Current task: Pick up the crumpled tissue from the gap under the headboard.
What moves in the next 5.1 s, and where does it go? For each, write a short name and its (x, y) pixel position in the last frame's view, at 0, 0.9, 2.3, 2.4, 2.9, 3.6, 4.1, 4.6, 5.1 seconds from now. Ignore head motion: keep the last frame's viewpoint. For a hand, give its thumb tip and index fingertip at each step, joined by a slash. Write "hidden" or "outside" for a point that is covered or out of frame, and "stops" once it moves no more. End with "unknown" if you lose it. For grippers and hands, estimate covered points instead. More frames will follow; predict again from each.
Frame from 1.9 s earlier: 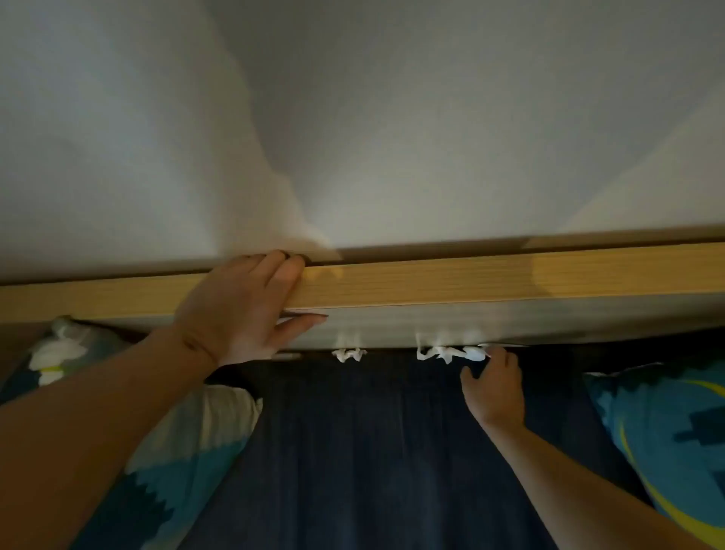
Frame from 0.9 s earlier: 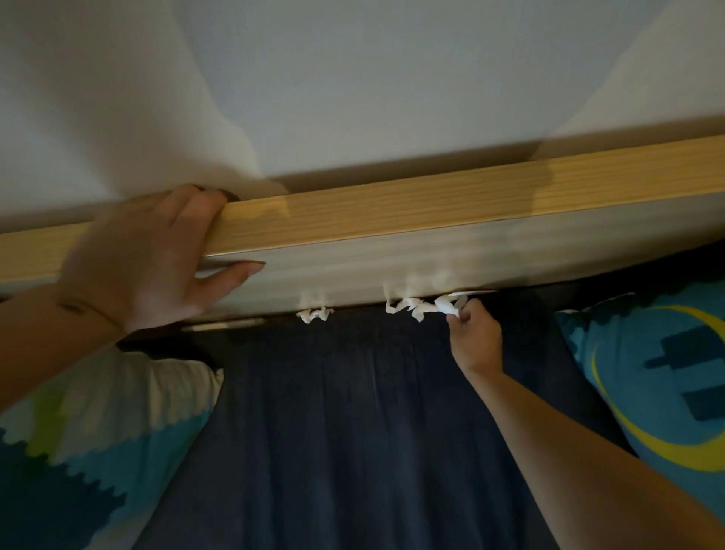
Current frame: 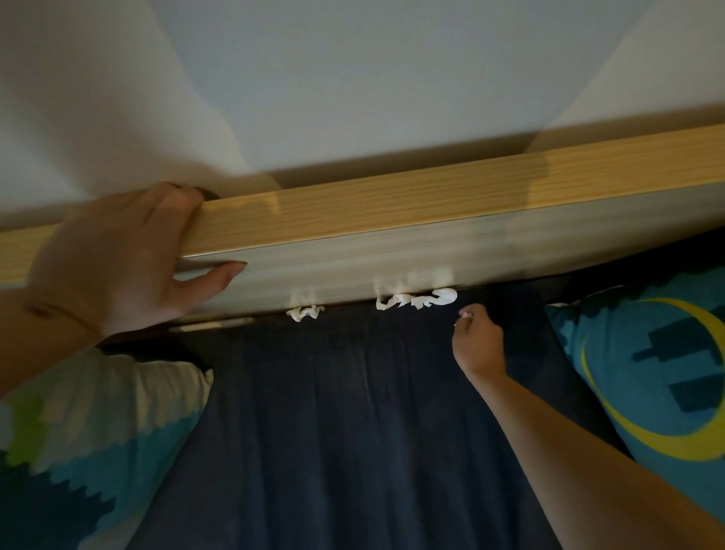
crumpled white tissue: (466, 319) (408, 358) (301, 401) (288, 405) (294, 385) (284, 375) (285, 374) (280, 371) (291, 395)
crumpled white tissue: (436, 298) (436, 298) (418, 301) (419, 299) (341, 367) (263, 359) (265, 364) (261, 355) hidden
twisted white tissue: (393, 301) (393, 301) (393, 301) (393, 301) (393, 301) (393, 301) (389, 299) (318, 336) (282, 373)
left hand: (230, 265)/(203, 206) (248, 255)/(198, 203) (308, 365)/(320, 378) (291, 367)/(309, 380) (296, 358)/(311, 362) (273, 340)/(289, 342) (284, 340)/(297, 343) (277, 343)/(290, 344) (279, 329)/(314, 343)
right hand: (467, 317)/(462, 314) (407, 348)/(401, 351) (411, 296)/(445, 294) (418, 292)/(440, 298) (362, 362)/(360, 369) (358, 331)/(376, 316) (388, 298)/(398, 315) (333, 355)/(332, 362) (283, 372)/(263, 367)

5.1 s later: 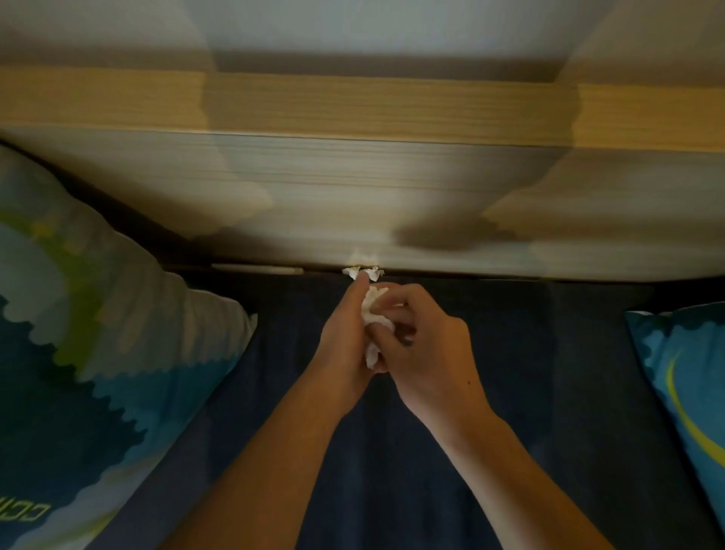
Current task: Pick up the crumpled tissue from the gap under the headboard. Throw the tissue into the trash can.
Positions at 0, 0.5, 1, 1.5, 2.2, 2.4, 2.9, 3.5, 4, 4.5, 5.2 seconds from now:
crumpled white tissue: (373, 349) (354, 356) (284, 328) (240, 385) hidden hidden hidden hidden hidden hidden outside
twisted white tissue: (378, 321) (354, 316) (284, 305) (232, 367) hidden hidden hidden hidden hidden hidden hidden
small crumpled white tissue: (364, 272) (364, 272) (361, 272) (379, 291) hidden hidden hidden hidden hidden hidden outside
left hand: (370, 274)/(405, 297) (345, 272)/(384, 301) (268, 286)/(295, 307) (226, 351)/(239, 374) unknown
right hand: (371, 321)/(365, 308) (349, 323)/(347, 329) (353, 269)/(376, 281) (366, 269)/(376, 280) unknown

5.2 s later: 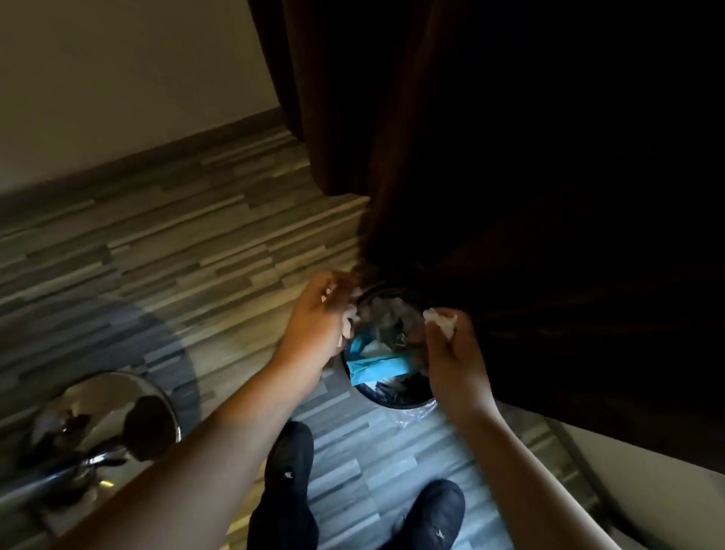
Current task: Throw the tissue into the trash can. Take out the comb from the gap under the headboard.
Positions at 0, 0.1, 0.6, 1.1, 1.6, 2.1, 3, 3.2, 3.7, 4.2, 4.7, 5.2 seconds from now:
crumpled white tissue: (347, 320) (347, 332) (368, 333) (382, 335) (390, 344) (383, 345) (383, 345) (383, 345) hidden hidden hidden hidden
small crumpled white tissue: (441, 322) (422, 337) (413, 353) (411, 351) (413, 348) (417, 338) hidden hidden hidden hidden hidden hidden
left hand: (345, 285)/(358, 289) (348, 303)/(359, 308) (371, 337)/(374, 331) (395, 355)/(392, 334) (377, 353)/(397, 319) (365, 402)/(373, 382) outside unknown
right hand: (430, 325)/(428, 321) (415, 340)/(415, 339) (407, 355)/(408, 363) (409, 356)/(413, 348) (413, 356)/(416, 348) (414, 386)/(419, 377) outside unknown

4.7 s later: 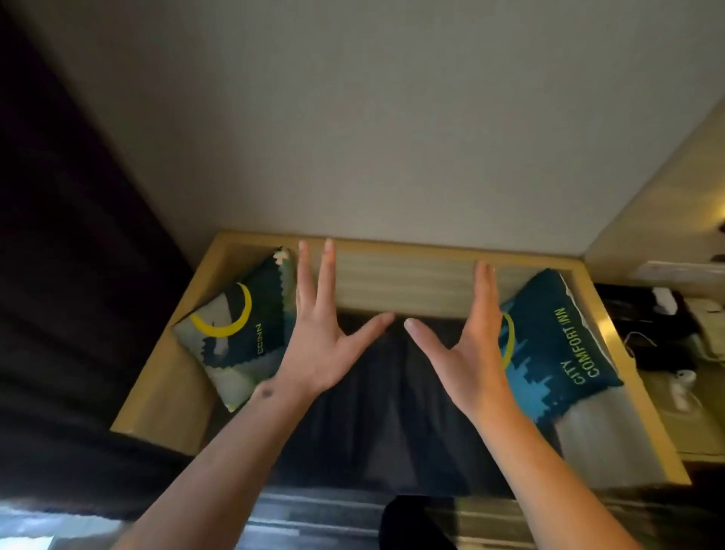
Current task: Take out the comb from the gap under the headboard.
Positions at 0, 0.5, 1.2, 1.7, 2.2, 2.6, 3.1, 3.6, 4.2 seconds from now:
left hand: (390, 313)/(327, 239) (416, 268)/(384, 236) (409, 311)/(408, 305) (412, 313)/(413, 310) (413, 311)/(412, 307) (422, 292)/(424, 285) (425, 265)/(418, 246) (417, 270)/(409, 254) (417, 269)/(408, 254)
right hand: (408, 321)/(483, 256) (441, 271)/(471, 249) (431, 322)/(439, 312) (434, 322)/(442, 312) (436, 319)/(443, 309) (428, 316)/(434, 308) (425, 305)/(430, 297) (419, 318)/(422, 317) (426, 323)/(425, 324)

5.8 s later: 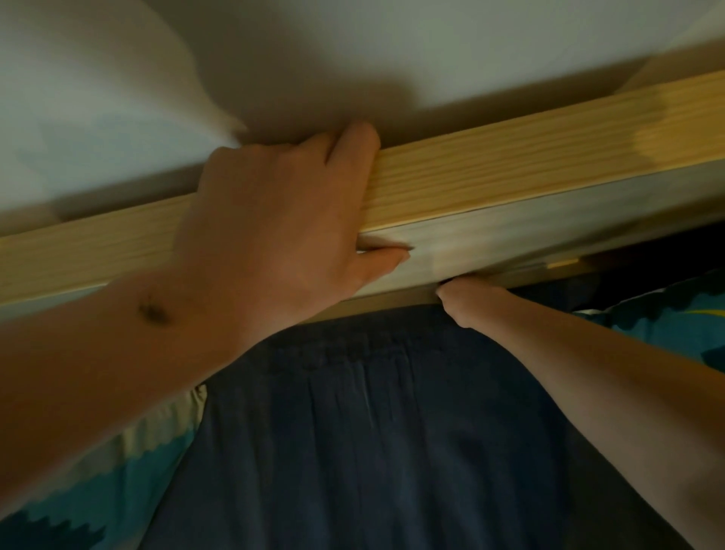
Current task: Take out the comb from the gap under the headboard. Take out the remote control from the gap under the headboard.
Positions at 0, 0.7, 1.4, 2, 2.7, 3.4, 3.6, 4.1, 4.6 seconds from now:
white plastic comb: hidden hidden hidden hidden (419, 309) (428, 354) (432, 363) (373, 385) (205, 429)
left hand: (399, 250)/(339, 182) (403, 246)/(340, 170) (404, 246)/(345, 173) (403, 248)/(344, 176) (404, 254)/(348, 182) (404, 237)/(352, 157) (377, 244)/(335, 146) (329, 358)/(329, 317) (210, 377)/(261, 389)
right hand: (454, 291)/(453, 293) (450, 304)/(450, 310) (469, 304)/(471, 311) (450, 301)/(453, 291) (426, 322)/(422, 333) (420, 352)/(417, 371) (426, 359)/(416, 386) (360, 387)/(341, 413) (227, 443)/(210, 473)

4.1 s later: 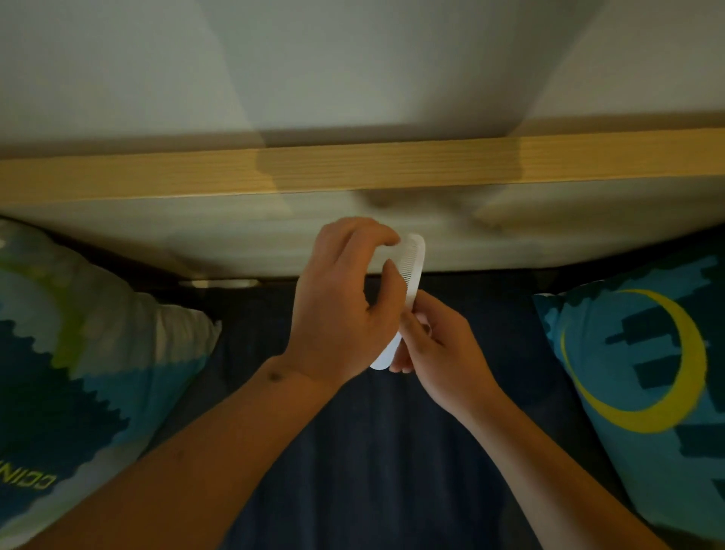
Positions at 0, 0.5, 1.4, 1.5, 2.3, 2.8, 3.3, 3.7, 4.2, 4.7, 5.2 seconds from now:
white plastic comb: (404, 301) (275, 321) (150, 373) (155, 373) (183, 378) (186, 377) (190, 382) (199, 391) (203, 384) (199, 349) (210, 338)
white remote control: (220, 284) (220, 284) (220, 284) (220, 284) (229, 285) (238, 287) (227, 285) (226, 287) (224, 286) (279, 293) (262, 313)
left hand: (390, 263)/(390, 241) (287, 282)/(319, 300) (163, 330)/(167, 338) (169, 330)/(172, 336) (197, 345)/(202, 344) (209, 343)/(201, 352) (212, 360)/(194, 361) (219, 369)/(211, 366) (223, 361)/(214, 359) (221, 319)/(206, 326) (235, 291)/(240, 303)
right hand: (395, 301)/(379, 318) (288, 334)/(273, 354) (229, 300)/(227, 286) (235, 302)/(229, 285) (240, 281)/(258, 299) (272, 291)/(272, 294) (255, 287)/(244, 275) (249, 286)/(243, 278) (245, 286)/(248, 278) (296, 309)/(307, 311) (284, 344)/(276, 349)

